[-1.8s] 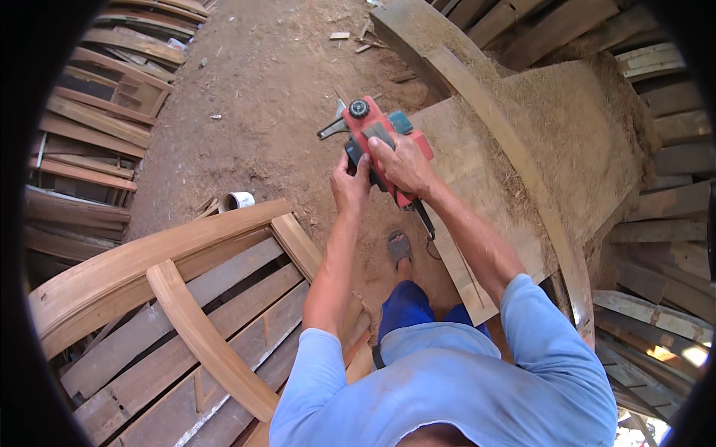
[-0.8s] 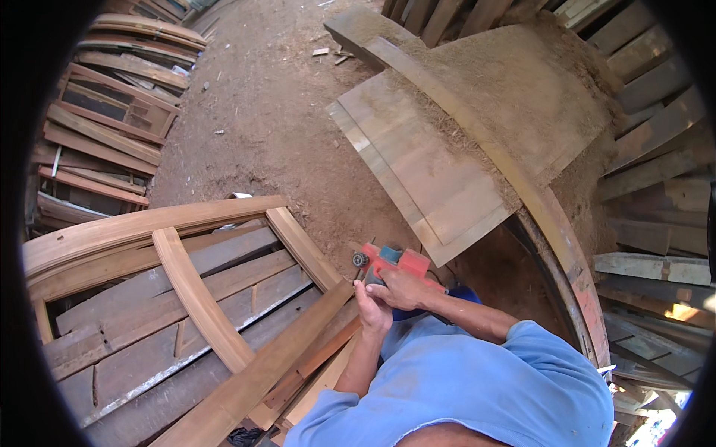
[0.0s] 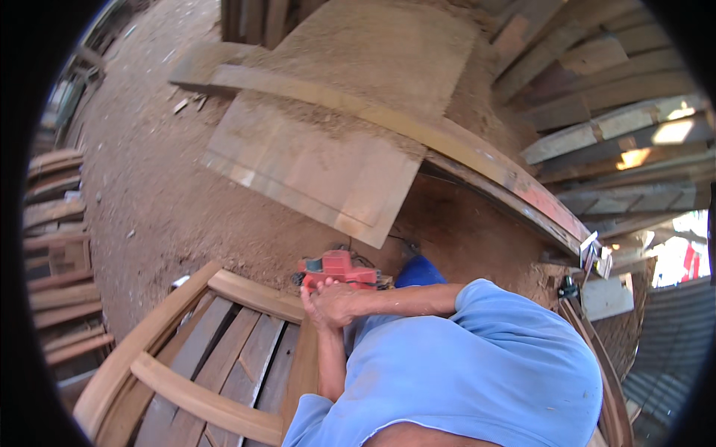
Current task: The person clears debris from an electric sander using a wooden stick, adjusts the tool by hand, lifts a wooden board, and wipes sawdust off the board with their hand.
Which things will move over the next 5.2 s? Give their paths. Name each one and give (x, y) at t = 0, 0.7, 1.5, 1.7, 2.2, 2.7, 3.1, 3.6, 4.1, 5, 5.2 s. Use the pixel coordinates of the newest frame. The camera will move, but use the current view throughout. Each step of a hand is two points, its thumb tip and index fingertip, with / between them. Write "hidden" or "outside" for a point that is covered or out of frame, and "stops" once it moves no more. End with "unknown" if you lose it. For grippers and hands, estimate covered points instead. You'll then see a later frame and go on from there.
red electric planer (sander): (338, 272) (359, 303) (398, 304) (394, 304) (365, 314) (373, 313) (377, 308) stops
thin wooden stick: hidden hidden (535, 228) (518, 222) (405, 240) (377, 290) (395, 229) (385, 258) (362, 260) (388, 253) (377, 268)
left hand: (301, 289)/(320, 281) (328, 302)/(331, 310) (371, 310)/(374, 315) (367, 310)/(369, 314) (350, 340)/(355, 343) (354, 339)/(360, 343) (359, 329)/(364, 335) stops
right hand: (315, 303)/(318, 298) (529, 226)/(532, 224) (525, 229)/(525, 229) (504, 222)/(505, 220) (390, 264)/(386, 262) (362, 298)/(359, 296) (378, 261)/(379, 263) (369, 279)/(368, 278) (363, 284)/(366, 281) (371, 282)/(370, 279) (368, 288)/(367, 285)

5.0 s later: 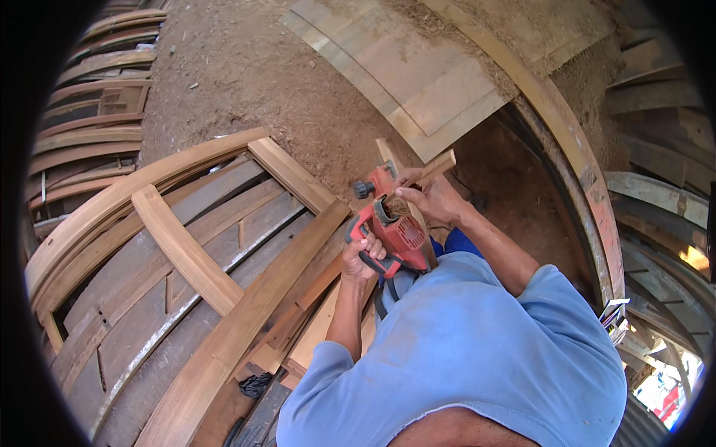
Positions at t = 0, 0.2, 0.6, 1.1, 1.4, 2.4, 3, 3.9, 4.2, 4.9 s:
red electric planer (sander): (393, 225) (394, 228) (396, 222) (400, 227) (405, 233) (446, 210) (427, 208) (414, 191) (380, 175) (353, 74)
thin wooden stick: (431, 171) (413, 183) (437, 161) (573, 210) (588, 249) hidden hidden hidden hidden hidden
left hand: (363, 241)/(365, 243) (365, 240)/(365, 246) (366, 239)/(366, 244) (371, 224)/(368, 230) (377, 218)/(376, 220) (433, 215)/(447, 210) (412, 223)/(430, 214) (403, 111)/(384, 83) (333, 146)/(312, 146) (358, 100)/(339, 92)
right hand: (398, 191)/(399, 188) (392, 198)/(393, 195) (410, 184)/(411, 189) (569, 203)/(564, 206) (591, 241)/(583, 245) (449, 227)/(451, 211) (429, 218)/(433, 211) (408, 199)/(413, 199) (380, 183)/(384, 180) (346, 75)/(356, 85)

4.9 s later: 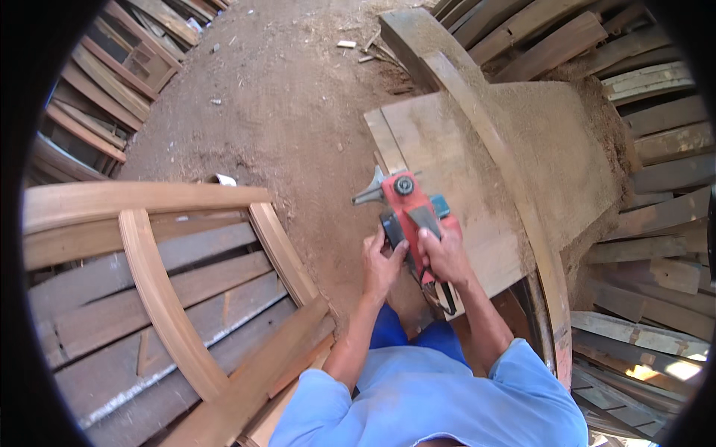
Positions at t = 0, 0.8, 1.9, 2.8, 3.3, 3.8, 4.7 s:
red electric planer (sander): (414, 219) (372, 129) (367, 117) (431, 344) (456, 375) (436, 361) (413, 358)
left hand: (405, 242)/(386, 223) (362, 150)/(356, 144) (354, 135)/(352, 132) (406, 358)/(397, 347) (468, 271)/(489, 240) (494, 241)/(510, 218) (501, 224)/(518, 208)
right hand: (418, 229)/(418, 236) (371, 125)/(374, 139) (362, 114)/(369, 128) (423, 363)/(425, 349) (460, 377)/(453, 379) (437, 362)/(435, 361) (415, 356)/(410, 354)

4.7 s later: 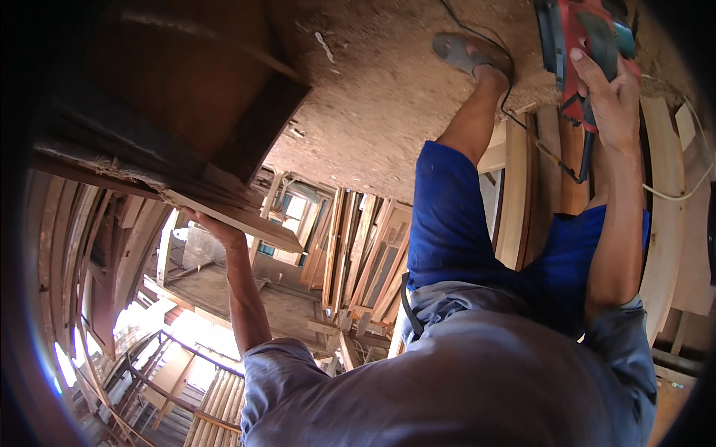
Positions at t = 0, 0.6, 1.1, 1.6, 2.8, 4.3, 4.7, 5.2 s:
red electric planer (sander): (585, 50) (588, 50) (592, 47) (577, 22) (369, 228) (297, 231) (296, 236) (308, 237)
left hand: (213, 202)/(190, 191) (210, 205)/(192, 191) (205, 204)/(194, 187) (205, 212)/(194, 200) (387, 222)/(391, 220) (309, 223)/(314, 214) (310, 231)/(315, 219) (335, 238)/(346, 223)
right hand: (574, 52)/(576, 48) (580, 47)/(580, 41) (583, 48)/(585, 28) (565, 33)/(569, 13) (373, 248)/(380, 221) (293, 254)/(296, 240) (293, 259)/(297, 246) (310, 282)/(315, 252)

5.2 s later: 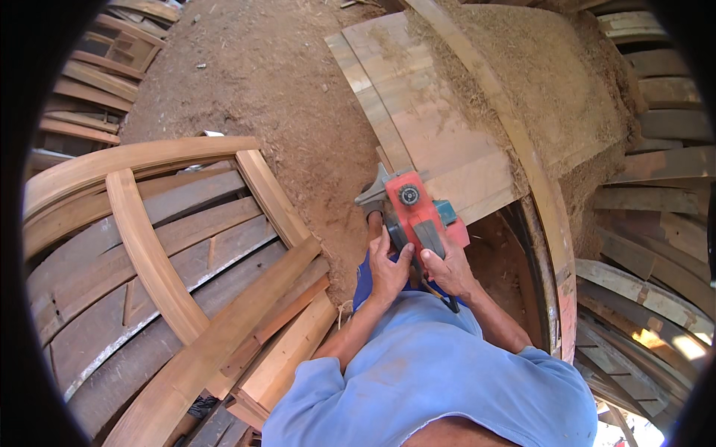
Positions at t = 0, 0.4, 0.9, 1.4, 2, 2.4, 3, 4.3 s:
red electric planer (sander): (420, 223) (397, 169) (365, 105) (335, 49) (377, 126) (426, 243) (412, 205) (345, 68)
left hand: (410, 243)/(389, 220) (390, 190)/(368, 174) (356, 124)/(346, 117) (324, 59)/(323, 61) (357, 132)/(359, 127) (414, 255)/(397, 234) (401, 220)/(382, 202) (334, 81)/(331, 77)
right hand: (422, 250)/(423, 245) (396, 187)/(401, 191) (357, 107)/(369, 123) (315, 40)/(331, 53) (372, 124)/(380, 139) (428, 266)/(431, 256) (414, 227)/(416, 224) (337, 65)/(348, 81)

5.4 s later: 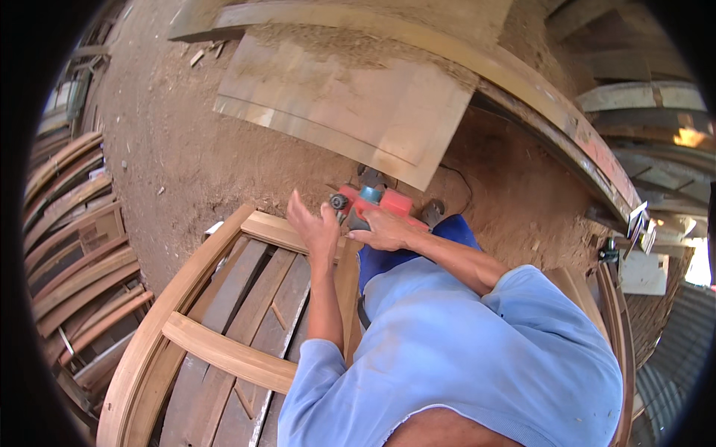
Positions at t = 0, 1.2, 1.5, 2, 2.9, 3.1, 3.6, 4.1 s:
red electric planer (sander): (375, 209) (434, 215) (439, 213) (481, 219) (427, 224) (414, 225) (440, 197) (419, 186)
left hand: (326, 204)/(296, 191) (355, 144)/(354, 143) (345, 146)/(341, 143) (390, 172)/(386, 168) (433, 243)/(421, 240) (425, 242)/(411, 232) (451, 216)/(428, 206) (428, 205)/(410, 198)
right hand: (351, 235)/(371, 227) (421, 218)/(430, 209) (421, 217)/(428, 209) (472, 227)/(472, 214) (427, 235)/(439, 240) (421, 240)/(427, 241) (454, 224)/(455, 218) (431, 211)/(434, 200)

